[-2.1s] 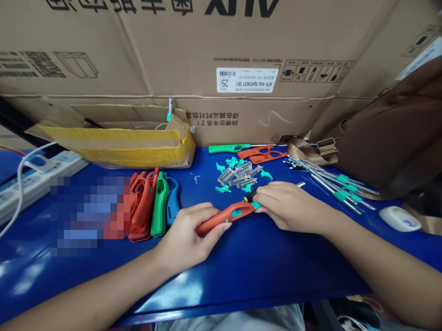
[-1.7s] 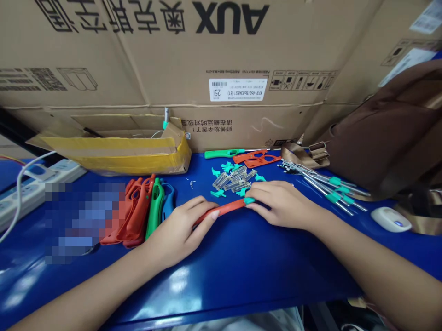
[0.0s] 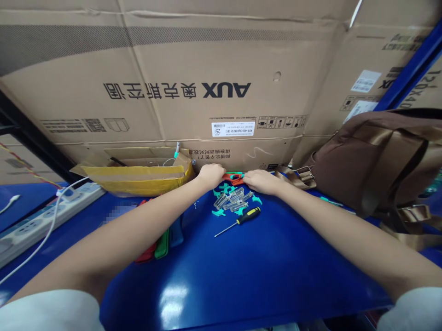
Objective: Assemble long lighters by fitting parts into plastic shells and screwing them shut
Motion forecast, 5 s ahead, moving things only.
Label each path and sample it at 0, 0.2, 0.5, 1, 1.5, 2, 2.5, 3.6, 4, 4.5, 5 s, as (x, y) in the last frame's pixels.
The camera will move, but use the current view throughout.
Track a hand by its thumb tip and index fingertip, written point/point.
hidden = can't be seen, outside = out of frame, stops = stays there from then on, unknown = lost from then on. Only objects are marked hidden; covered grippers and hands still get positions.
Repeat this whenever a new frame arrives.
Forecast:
red lighter shell half: (238, 182) (238, 181) (243, 193) (242, 251) (242, 254) (239, 244) (234, 263) (234, 254) (235, 252) (232, 249) (230, 251)
red lighter shell half: (237, 179) (237, 179) (242, 191) (242, 254) (241, 256) (237, 246) (228, 230) stops
metal nozzle tube with wires and teal collar: hidden hidden hidden hidden hidden hidden hidden (294, 192) (276, 190) (251, 204) (249, 209)
left hand: (224, 181)/(224, 173) (223, 181)/(223, 174) (221, 186)/(222, 178) (221, 187)/(221, 180) (222, 193)/(222, 189) (213, 261)/(215, 249) (216, 233)/(218, 226) (227, 262)/(231, 246) (228, 259)/(226, 250) (224, 255)/(219, 247) (224, 258)/(219, 250)
right hand: (245, 189)/(242, 183) (248, 185)/(248, 187) (250, 197)/(253, 202) (239, 258)/(238, 263) (231, 252)/(241, 253) (243, 243)/(230, 237) (224, 281)/(216, 259) (302, 203)/(301, 200) (268, 189)/(268, 189) (253, 205)/(249, 205) (252, 211)/(252, 215)

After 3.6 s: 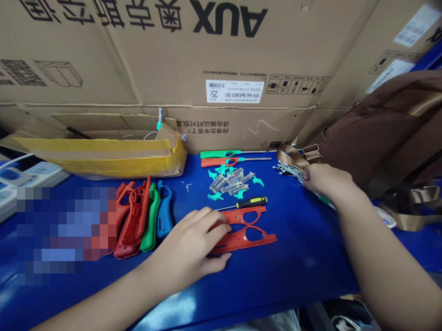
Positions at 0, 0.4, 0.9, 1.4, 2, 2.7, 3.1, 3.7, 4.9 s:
red lighter shell half: (235, 242) (235, 239) (232, 236) (230, 239) (231, 242) (226, 235) stops
metal nozzle tube with wires and teal collar: (298, 173) (283, 171) (253, 187) (252, 193) (260, 206) (271, 225) (269, 225) (269, 222) (262, 226)
left hand: (227, 251)/(231, 233) (228, 248)/(226, 238) (223, 244)/(217, 235) (223, 247)/(218, 239) (228, 251)/(225, 237) (222, 241)/(221, 226) (224, 240)/(224, 234) (221, 238)/(224, 235) (222, 228)/(221, 232)
right hand: (306, 185)/(305, 182) (273, 170)/(272, 170) (258, 189)/(251, 189) (256, 196)/(255, 200) (255, 211)/(259, 211) (277, 226)/(273, 229) (270, 221)/(271, 230) (265, 224)/(263, 226) (258, 234)/(254, 242)

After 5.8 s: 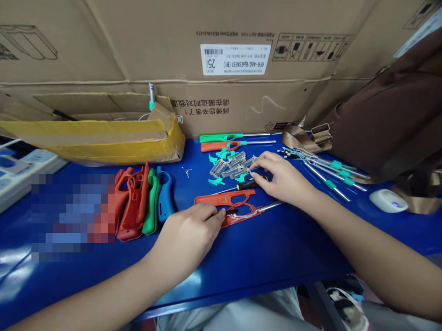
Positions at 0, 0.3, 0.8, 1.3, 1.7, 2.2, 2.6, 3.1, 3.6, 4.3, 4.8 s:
teal plastic trigger: (241, 178) (241, 178) (241, 178) (241, 176) (243, 175) (252, 168) (239, 207) (241, 208) (240, 212) (241, 210) (244, 208)
left hand: (221, 217)/(221, 218) (223, 219)/(222, 216) (229, 224)/(231, 212) (228, 223)/(228, 217) (227, 224)/(228, 216) (226, 225)/(232, 213) (231, 216)/(231, 215) (228, 215)/(233, 210) (227, 215)/(232, 216) (229, 212)/(230, 214) (234, 225)/(240, 211)
right hand: (254, 174)/(251, 173) (253, 175)/(249, 176) (251, 173)/(249, 174) (247, 173)/(248, 175) (248, 172)/(250, 175) (252, 164)/(256, 163) (237, 202)/(241, 198) (254, 209)/(251, 221) (255, 214)/(251, 223) (255, 214)/(260, 226) (261, 209)/(265, 220)

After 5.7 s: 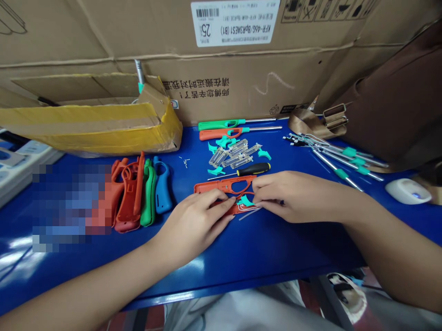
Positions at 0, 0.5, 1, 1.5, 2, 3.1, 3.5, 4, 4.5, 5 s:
right hand: (262, 202)/(269, 216) (260, 201)/(260, 214) (256, 205)/(253, 213) (254, 207)/(248, 210) (248, 200)/(254, 203) (258, 204)/(261, 201) (259, 202)/(261, 200) (255, 205)/(264, 204) stops

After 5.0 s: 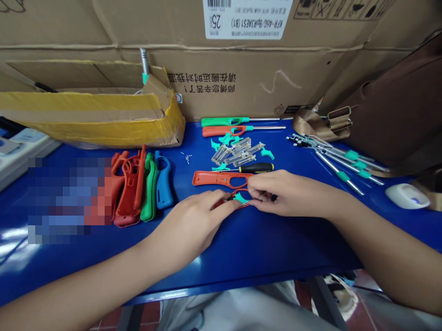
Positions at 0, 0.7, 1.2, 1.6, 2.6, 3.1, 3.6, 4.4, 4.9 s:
left hand: (225, 214)/(243, 204) (224, 216)/(244, 206) (225, 217)/(242, 206) (232, 215)/(237, 208) (231, 217)/(242, 211) (231, 215)/(244, 211) (231, 215)/(244, 209) (228, 214)/(231, 209) (229, 213)/(233, 206)
right hand: (257, 201)/(265, 202) (259, 201)/(264, 201) (253, 203)/(262, 202) (248, 205)/(260, 202) (247, 206)/(257, 202) (251, 208)/(260, 206) (256, 208)/(255, 209) (263, 159)/(249, 159) (255, 166)/(256, 162)

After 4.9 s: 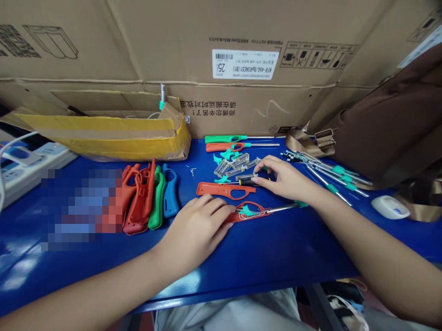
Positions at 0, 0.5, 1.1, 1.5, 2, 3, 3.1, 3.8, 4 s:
clear lighter gas tank: (244, 177) (243, 178) (245, 180) (238, 196) (232, 196) (231, 202) stops
left hand: (231, 221)/(235, 215) (231, 221)/(235, 215) (231, 221)/(235, 214) (234, 214)/(233, 188) (224, 200)/(220, 216) (228, 209)/(232, 205) stops
right hand: (253, 178)/(255, 175) (252, 181)/(246, 179) (248, 187)/(247, 182) (245, 200)/(239, 195) (248, 220)/(244, 217) (247, 208)/(250, 209) stops

